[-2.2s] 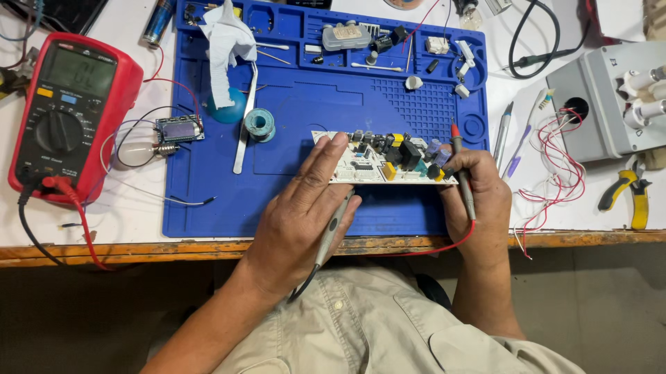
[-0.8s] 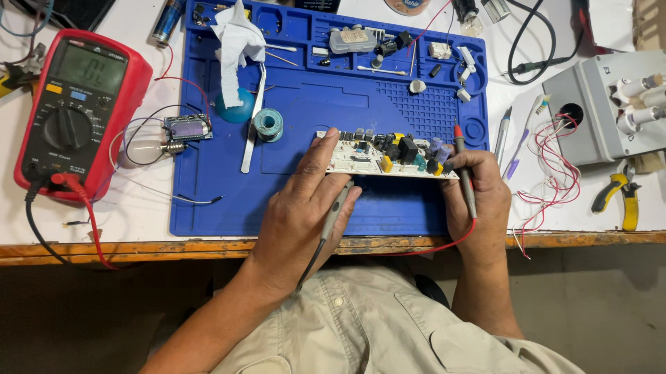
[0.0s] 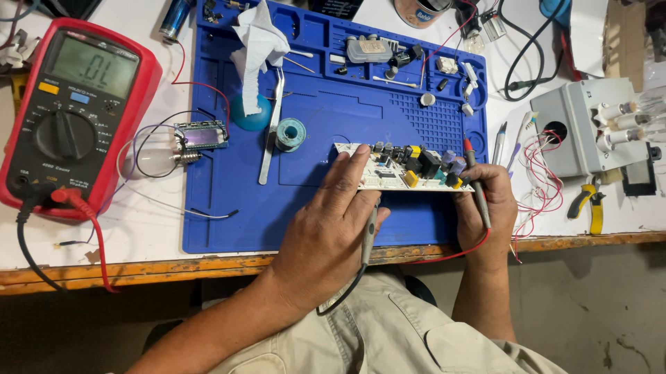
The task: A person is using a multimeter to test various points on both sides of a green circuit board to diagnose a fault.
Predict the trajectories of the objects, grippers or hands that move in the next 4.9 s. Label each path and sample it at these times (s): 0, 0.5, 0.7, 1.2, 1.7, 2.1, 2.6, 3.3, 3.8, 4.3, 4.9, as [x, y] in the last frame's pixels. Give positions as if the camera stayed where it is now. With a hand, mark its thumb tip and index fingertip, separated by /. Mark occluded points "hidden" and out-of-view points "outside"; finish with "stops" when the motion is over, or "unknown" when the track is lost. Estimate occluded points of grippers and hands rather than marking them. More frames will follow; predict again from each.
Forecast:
grey multimeter probe with red lead: [477, 185] [477, 183] [478, 183] [480, 182] [483, 197] [488, 215] [444, 231] stops
grey multimeter probe with black lead: [369, 231] [370, 230] [370, 228] [371, 231] [350, 216] [337, 196] [346, 213] [348, 203] [349, 202] stops
left hand: [385, 215]/[372, 205] [386, 216]/[377, 198] [386, 216]/[379, 194] [389, 217]/[377, 202] [378, 208]/[376, 185] [363, 187]/[360, 174] [383, 205]/[380, 194] [382, 198]/[378, 192] stops
right hand: [457, 180]/[466, 180] [459, 180]/[468, 177] [457, 179]/[468, 176] [460, 177]/[470, 174] [464, 173]/[466, 166] [479, 207]/[465, 174] [409, 221]/[415, 212] [412, 215]/[417, 215] [411, 215]/[416, 214] [408, 213]/[415, 214] [406, 213]/[412, 214]

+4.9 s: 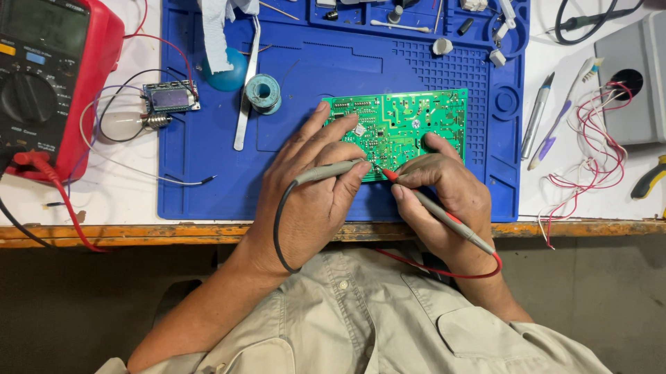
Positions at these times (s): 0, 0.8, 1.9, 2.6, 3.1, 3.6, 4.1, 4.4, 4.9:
grey multimeter probe with black lead: [330, 170] [344, 162] [337, 170] [338, 171] [339, 170] [342, 170] [347, 171] [361, 166] [348, 173]
left hand: [364, 164]/[360, 162] [367, 166]/[358, 163] [369, 166]/[360, 164] [369, 165]/[361, 164] [370, 167]/[361, 161] [373, 169]/[362, 161] stops

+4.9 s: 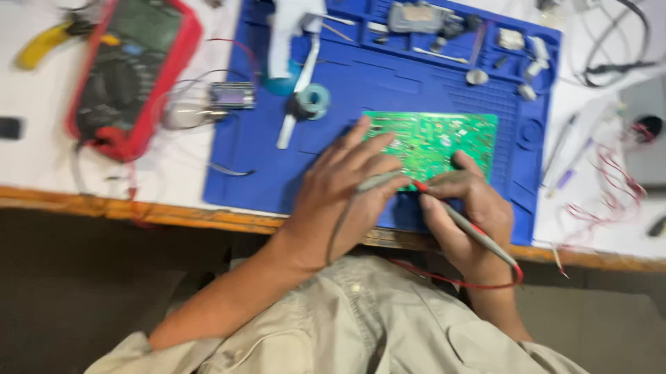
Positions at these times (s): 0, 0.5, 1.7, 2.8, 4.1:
green and white circuit board: [429, 153] [442, 154] [473, 171] [423, 197] [424, 188]
grey multimeter probe with red lead: [465, 223] [536, 204] [514, 228] [479, 259] [494, 202]
grey multimeter probe with black lead: [380, 180] [335, 159] [346, 205] [331, 268] [354, 164]
left hand: [405, 183]/[399, 168] [375, 142]/[374, 117] [392, 196]/[399, 163] [372, 251]/[371, 222] [384, 155]/[382, 138]
right hand: [426, 197]/[429, 194] [514, 170]/[523, 145] [513, 183]/[536, 180] [470, 232]/[480, 224] [481, 171]/[496, 144]

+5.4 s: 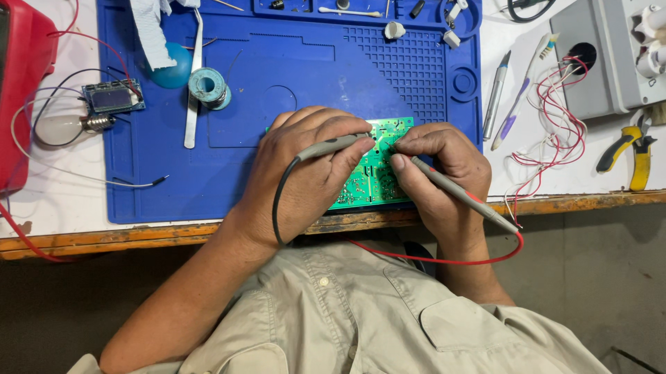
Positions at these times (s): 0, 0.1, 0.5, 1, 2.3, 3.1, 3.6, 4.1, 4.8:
green and white circuit board: [343, 166] [343, 166] [343, 166] [343, 166] [343, 166] [350, 168] [357, 163] [353, 145] [356, 153]
grey multimeter probe with red lead: [455, 189] [455, 189] [449, 188] [448, 187] [487, 189] [459, 193] [469, 187] [458, 170] [433, 160]
grey multimeter probe with black lead: [333, 145] [339, 142] [342, 144] [348, 147] [344, 164] [245, 174] [250, 183] [250, 165] [272, 212]
left hand: [371, 144]/[368, 134] [376, 142]/[367, 135] [375, 145]/[369, 131] [379, 146]/[378, 135] [380, 156]/[376, 140] [288, 153]/[296, 123] [295, 165]/[308, 129] [289, 151]/[307, 118] [309, 206]/[330, 156]
right hand: [398, 155]/[403, 153] [396, 156]/[400, 154] [390, 159]/[394, 156] [389, 158]/[393, 155] [446, 137]/[446, 130] [409, 159]/[422, 142] [416, 151]/[435, 133] [410, 138]/[432, 116] [388, 138]/[428, 96]

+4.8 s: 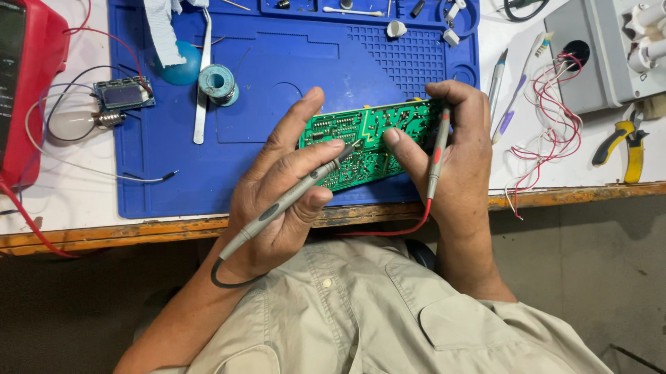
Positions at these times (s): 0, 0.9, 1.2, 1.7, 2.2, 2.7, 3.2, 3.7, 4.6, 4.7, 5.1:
green and white circuit board: [364, 145] [397, 163] [414, 161] [416, 159] [404, 166] [395, 164] [362, 148] [351, 144] stops
grey multimeter probe with red lead: [438, 152] [457, 186] [484, 170] [471, 165] [459, 161] [457, 178] [430, 153] [416, 151] [425, 156] [425, 157] [411, 155]
grey multimeter probe with black lead: [286, 201] [326, 321] [354, 337] [406, 366] [374, 360] [334, 351] [245, 168] [242, 155] [246, 161] stops
left hand: [323, 193]/[340, 146] [383, 321]/[416, 282] [422, 339]/[437, 299] [477, 324]/[489, 291] outside/[501, 322] [391, 366]/[432, 302] [261, 158]/[305, 120] [257, 142]/[293, 114] [263, 147]/[296, 120] stops
right hand: [394, 131]/[432, 90] [452, 141]/[486, 116] [482, 145]/[509, 119] [450, 126]/[481, 95] [425, 126]/[455, 95] [413, 144]/[449, 112] [387, 134]/[420, 107] [379, 132]/[411, 101] [393, 126]/[414, 98] [392, 127]/[415, 98] [373, 140]/[411, 97]

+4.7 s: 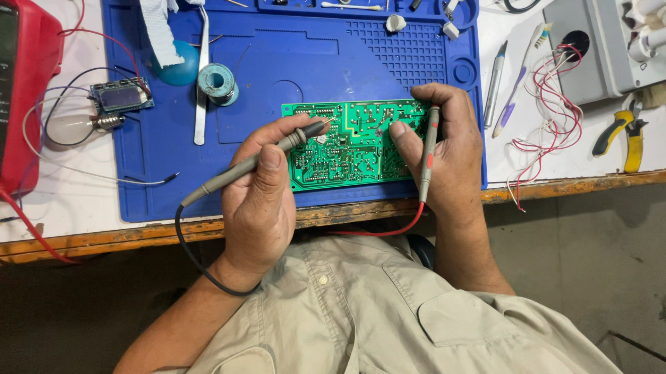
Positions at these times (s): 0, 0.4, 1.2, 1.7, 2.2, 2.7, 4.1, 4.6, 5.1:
green and white circuit board: [352, 145] [352, 144] [352, 142] [351, 135] [358, 133] stops
grey multimeter probe with red lead: [429, 154] [416, 153] [428, 148] [443, 168] [437, 171] [432, 176] [438, 179] stops
grey multimeter probe with black lead: [253, 164] [254, 161] [262, 172] [295, 157] [300, 141] [299, 138] [297, 140] [301, 142] [304, 146]
left hand: [269, 149]/[301, 120] [274, 148]/[303, 120] [289, 159]/[321, 128] [331, 143]/[344, 128] [337, 129]/[345, 120] [337, 126]/[340, 117] [336, 132]/[343, 123] [341, 135]/[345, 125] [345, 138]/[346, 128]
right hand: [395, 125]/[417, 95] [376, 138]/[414, 94] [396, 122]/[418, 84] [401, 140]/[393, 118] [390, 145]/[393, 135] [386, 146]/[385, 138] [385, 153]/[386, 149] stops

